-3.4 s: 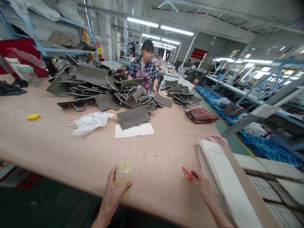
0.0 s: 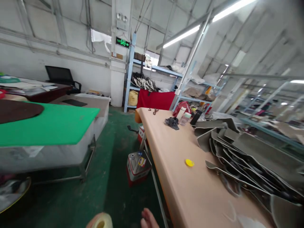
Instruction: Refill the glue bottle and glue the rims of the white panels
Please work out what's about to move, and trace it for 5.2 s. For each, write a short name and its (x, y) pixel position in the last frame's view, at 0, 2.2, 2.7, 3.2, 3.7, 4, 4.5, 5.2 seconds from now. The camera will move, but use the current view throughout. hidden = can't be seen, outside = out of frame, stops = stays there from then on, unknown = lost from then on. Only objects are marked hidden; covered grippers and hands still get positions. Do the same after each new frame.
square metal glue can with yellow handle: (138, 167) (138, 167) (135, 165) (132, 166) (129, 166) (129, 166) (126, 166) (122, 168)

